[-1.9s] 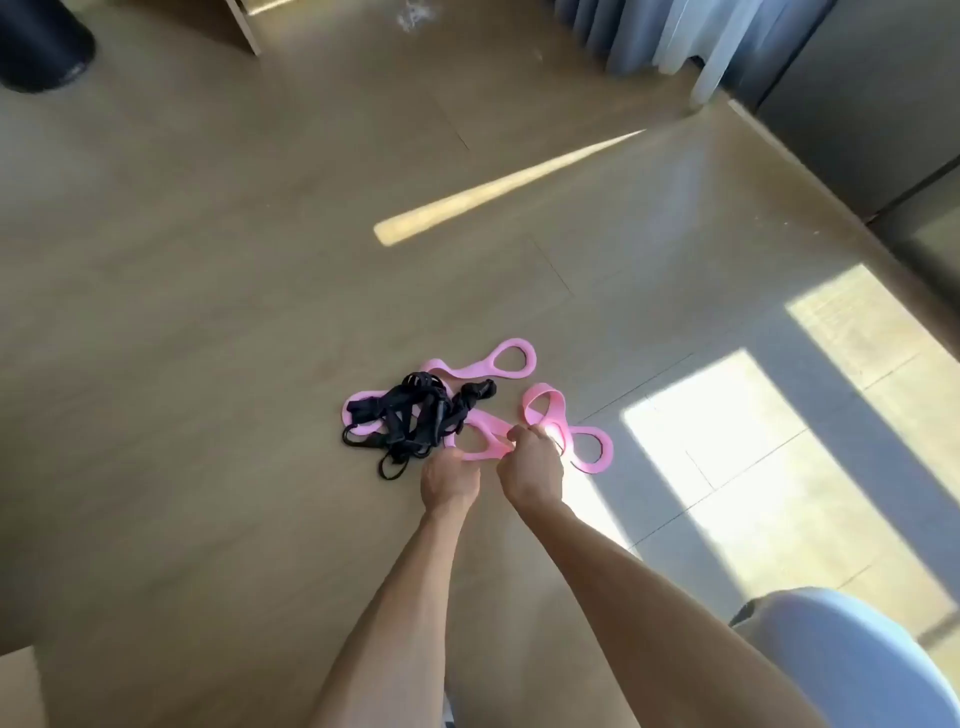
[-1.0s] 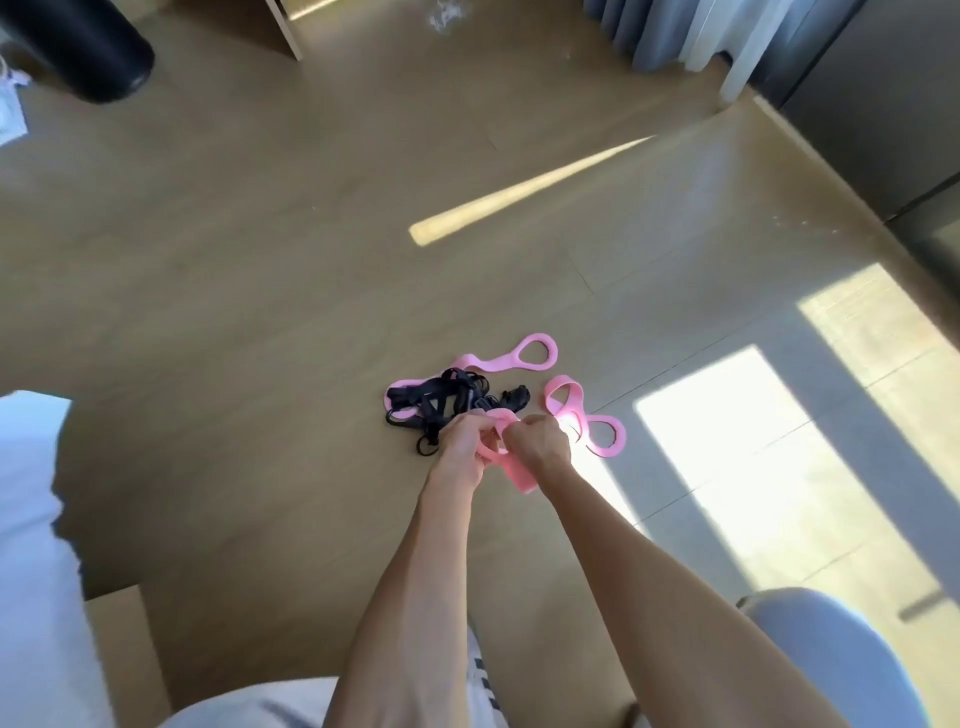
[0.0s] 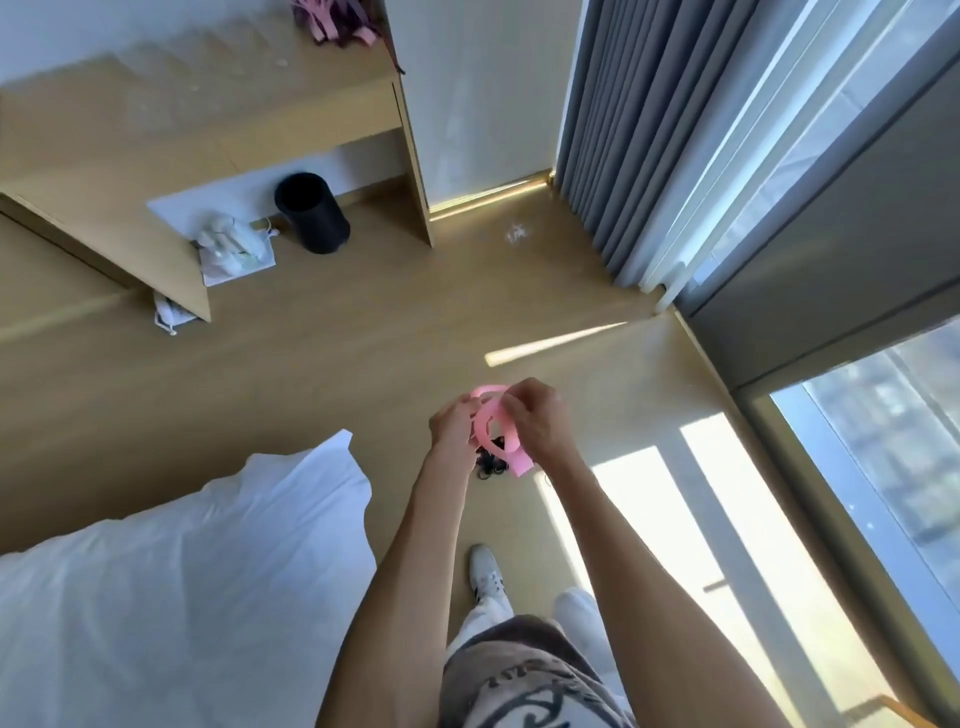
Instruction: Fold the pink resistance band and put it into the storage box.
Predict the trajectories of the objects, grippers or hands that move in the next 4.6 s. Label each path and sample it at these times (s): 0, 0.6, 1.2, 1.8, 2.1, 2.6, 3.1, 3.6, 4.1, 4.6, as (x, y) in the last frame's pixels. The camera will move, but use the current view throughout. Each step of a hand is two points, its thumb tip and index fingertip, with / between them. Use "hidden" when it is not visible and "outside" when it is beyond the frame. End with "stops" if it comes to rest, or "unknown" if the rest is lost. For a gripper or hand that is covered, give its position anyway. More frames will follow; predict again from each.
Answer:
pink figure-eight resistance band: (501, 431) (406, 190) (274, 127) (163, 73) (181, 78) (189, 71) (230, 63) (243, 70) stops
left hand: (484, 408)/(483, 400) (372, 157)/(392, 146) (238, 102)/(250, 95) (133, 49)/(126, 17) (149, 54)/(153, 54) (157, 46)/(162, 41) (206, 37)/(214, 39) (225, 41)/(231, 44) (195, 21)/(207, 34) (260, 24)/(273, 22)
right hand: (509, 401)/(504, 406) (404, 106)/(399, 131) (257, 82)/(256, 113) (160, 70)/(162, 78) (181, 83)/(186, 87) (176, 61)/(184, 64) (217, 56)/(226, 54) (234, 60)/(241, 63) (244, 54)/(251, 54) (279, 46)/(293, 43)

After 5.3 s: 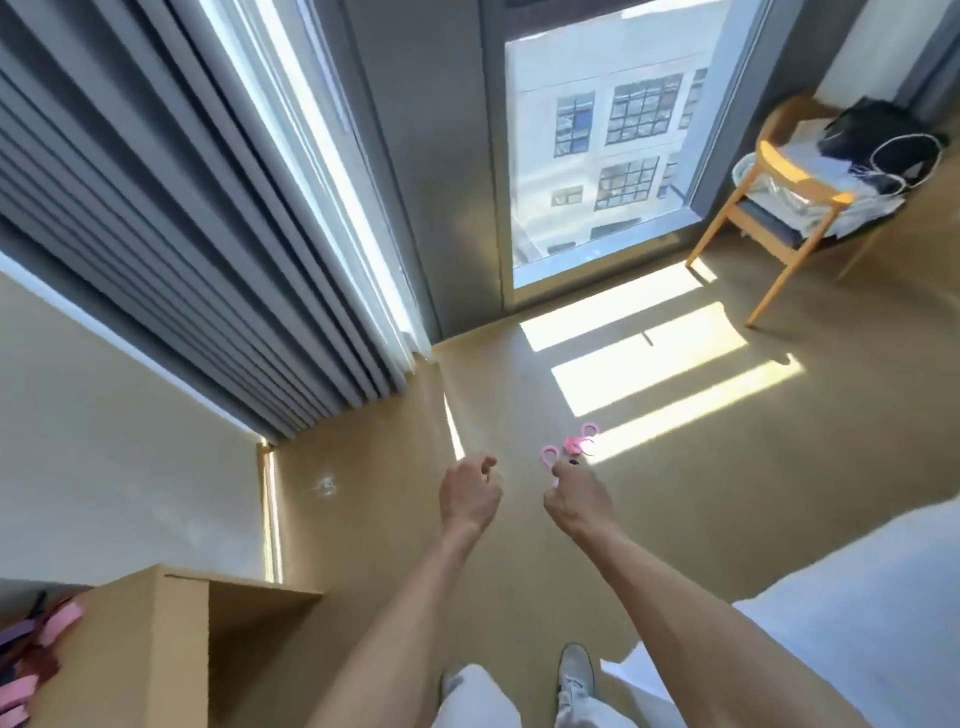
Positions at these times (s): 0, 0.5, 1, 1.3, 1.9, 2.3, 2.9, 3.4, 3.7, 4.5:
pink figure-eight resistance band: (579, 441) (579, 441) (579, 441) (579, 441) (586, 434) (581, 397) (515, 307) (467, 263) (396, 309) (168, 665)
left hand: (491, 474)/(494, 463) (580, 383)/(585, 380) (572, 411)/(575, 414) (568, 435)/(571, 438) (579, 436)/(580, 433) (577, 404)/(584, 397) (499, 307)/(498, 306) (433, 235)/(448, 240) (382, 265)/(393, 274) (109, 683)/(119, 652)
right hand: (562, 490)/(557, 480) (616, 401)/(614, 392) (601, 419)/(599, 418) (590, 437)/(588, 437) (588, 438)/(589, 444) (581, 392)/(585, 393) (548, 299)/(544, 291) (455, 238)/(450, 243) (387, 287)/(415, 307) (171, 656)/(186, 674)

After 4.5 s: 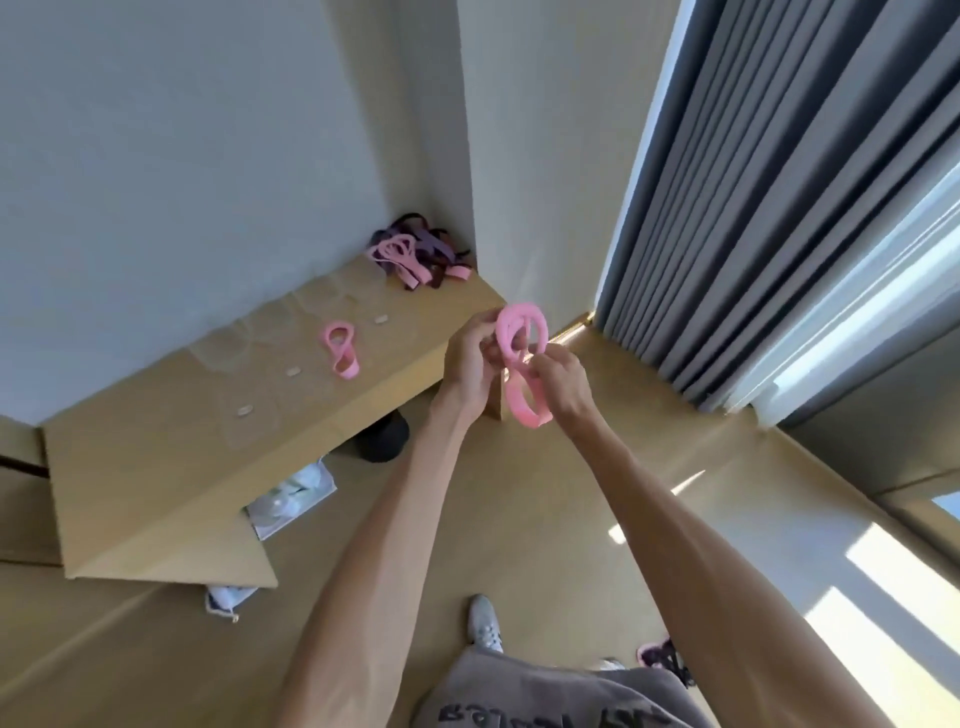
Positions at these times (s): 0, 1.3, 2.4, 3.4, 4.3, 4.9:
pink figure-eight resistance band: (521, 362) (346, 357) (357, 347) stops
left hand: (510, 336)/(520, 329) (303, 342)/(311, 336) (343, 290)/(350, 295) (764, 467)/(774, 472) (865, 617)/(872, 624) (729, 624)/(728, 627)
right hand: (530, 362)/(525, 378) (338, 349)/(342, 344) (387, 307)/(394, 304) (789, 538)/(791, 519) (896, 686)/(887, 686) (758, 663)/(757, 663)

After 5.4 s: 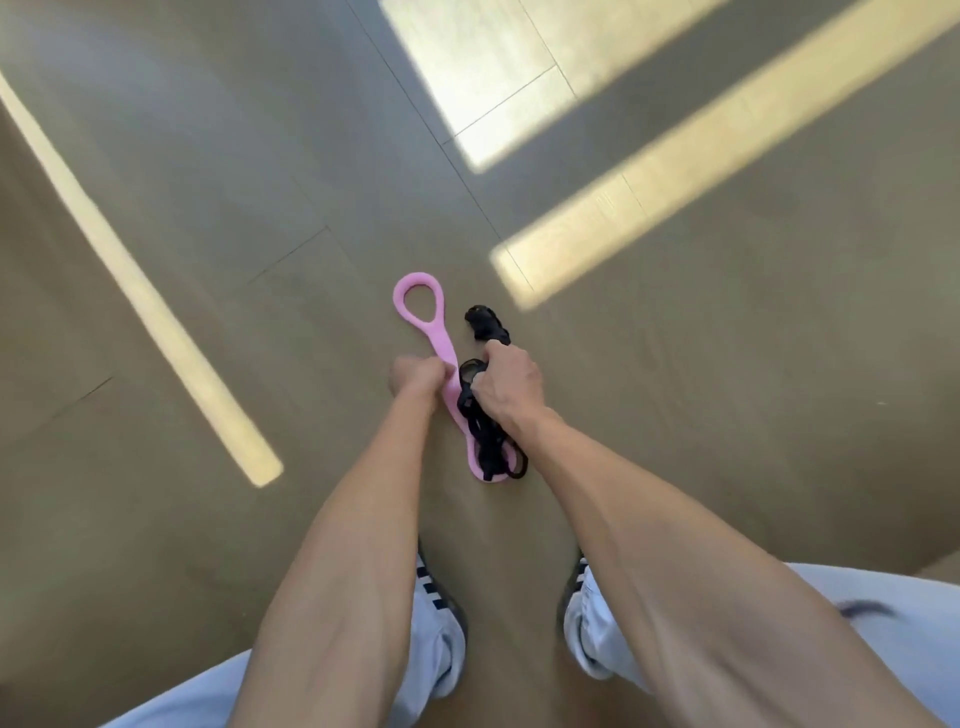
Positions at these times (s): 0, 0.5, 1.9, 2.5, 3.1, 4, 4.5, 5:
pink figure-eight resistance band: (450, 378) (370, 410) hidden hidden hidden hidden hidden hidden
left hand: (449, 375)/(439, 372) (424, 503)/(447, 484) unknown
right hand: (490, 375)/(489, 369) (412, 337)/(443, 380) unknown

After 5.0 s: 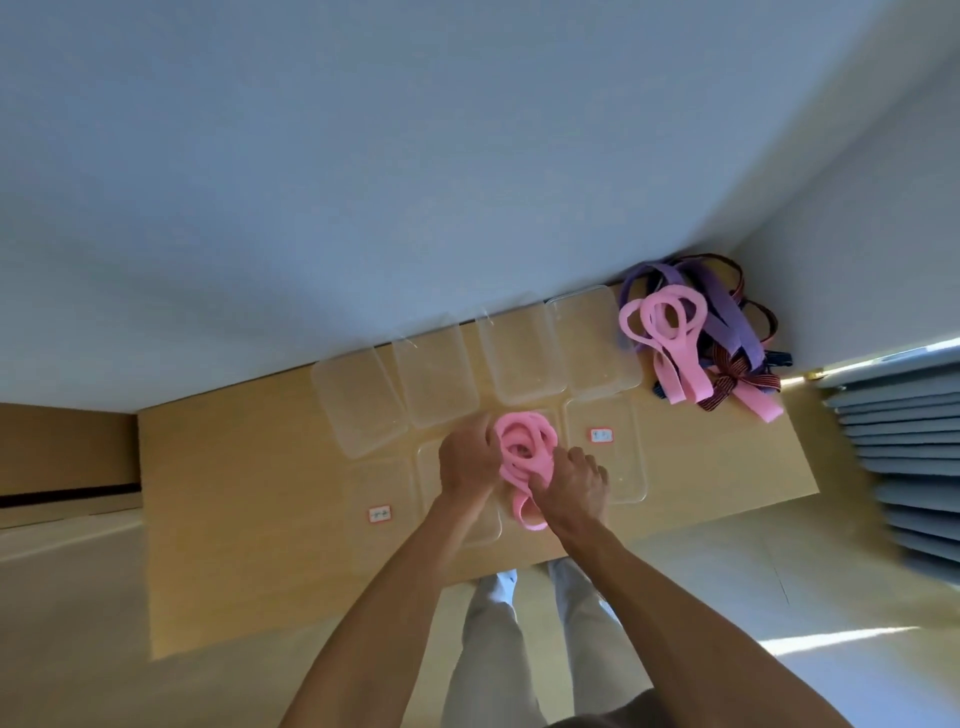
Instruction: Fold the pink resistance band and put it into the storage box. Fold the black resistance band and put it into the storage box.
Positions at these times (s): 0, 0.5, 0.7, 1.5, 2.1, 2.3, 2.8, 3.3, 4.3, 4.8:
pink figure-eight resistance band: (526, 465) (566, 511) (566, 511) hidden hidden hidden hidden hidden hidden hidden
left hand: (486, 433)/(494, 442) (566, 465)/(574, 463) (633, 493)/(649, 489) outside outside outside outside outside outside outside
right hand: (539, 478)/(555, 469) (621, 503)/(623, 473) (685, 538)/(692, 508) outside outside outside outside outside outside outside

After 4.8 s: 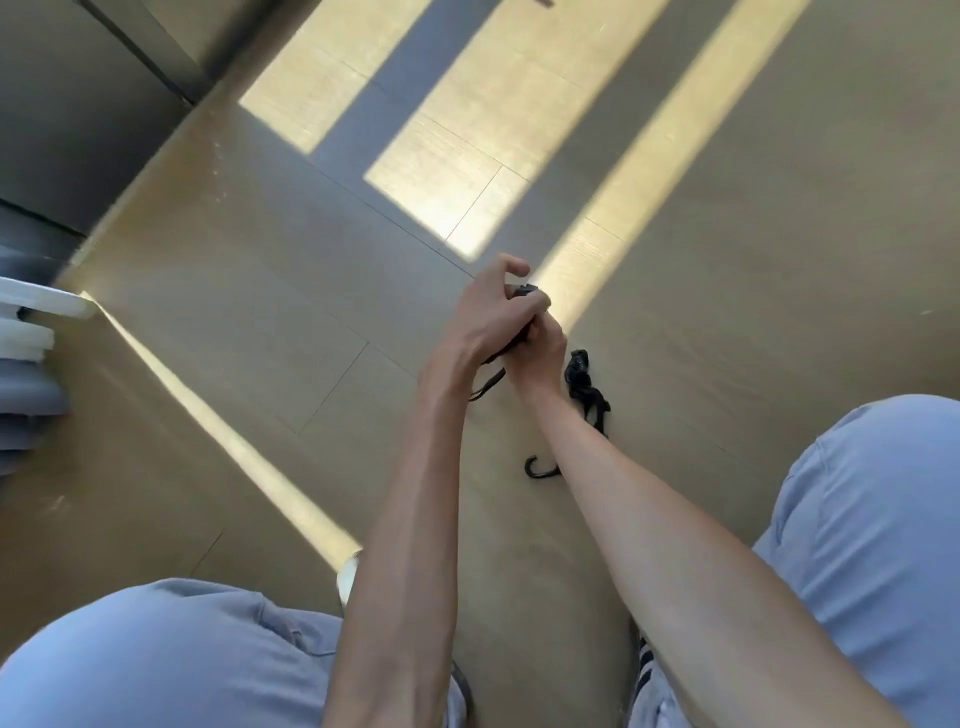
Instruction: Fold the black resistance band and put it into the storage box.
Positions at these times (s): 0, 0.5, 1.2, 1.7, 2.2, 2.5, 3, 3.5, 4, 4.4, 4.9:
black strap resistance band with hooks: (513, 330) (515, 341) (482, 354) (476, 386) (487, 373) (474, 353) (486, 360) (493, 369) (485, 342) (426, 257) hidden
left hand: (538, 302)/(532, 280) (524, 378)/(521, 383) (427, 349)/(419, 332) (377, 392)/(381, 387) (433, 391)/(430, 391) (432, 316)/(431, 324) (460, 355)/(444, 353) (445, 336)/(418, 338) (447, 328)/(451, 335) (290, 181)/(333, 194) unknown
right hand: (504, 331)/(501, 322) (512, 327)/(514, 334) (512, 401)/(527, 406) (596, 406)/(599, 382) (572, 403)/(575, 378) (570, 406)/(579, 380) (566, 413)/(569, 404) (558, 421)/(568, 414) (568, 385)/(576, 373) (583, 315)/(576, 283) unknown

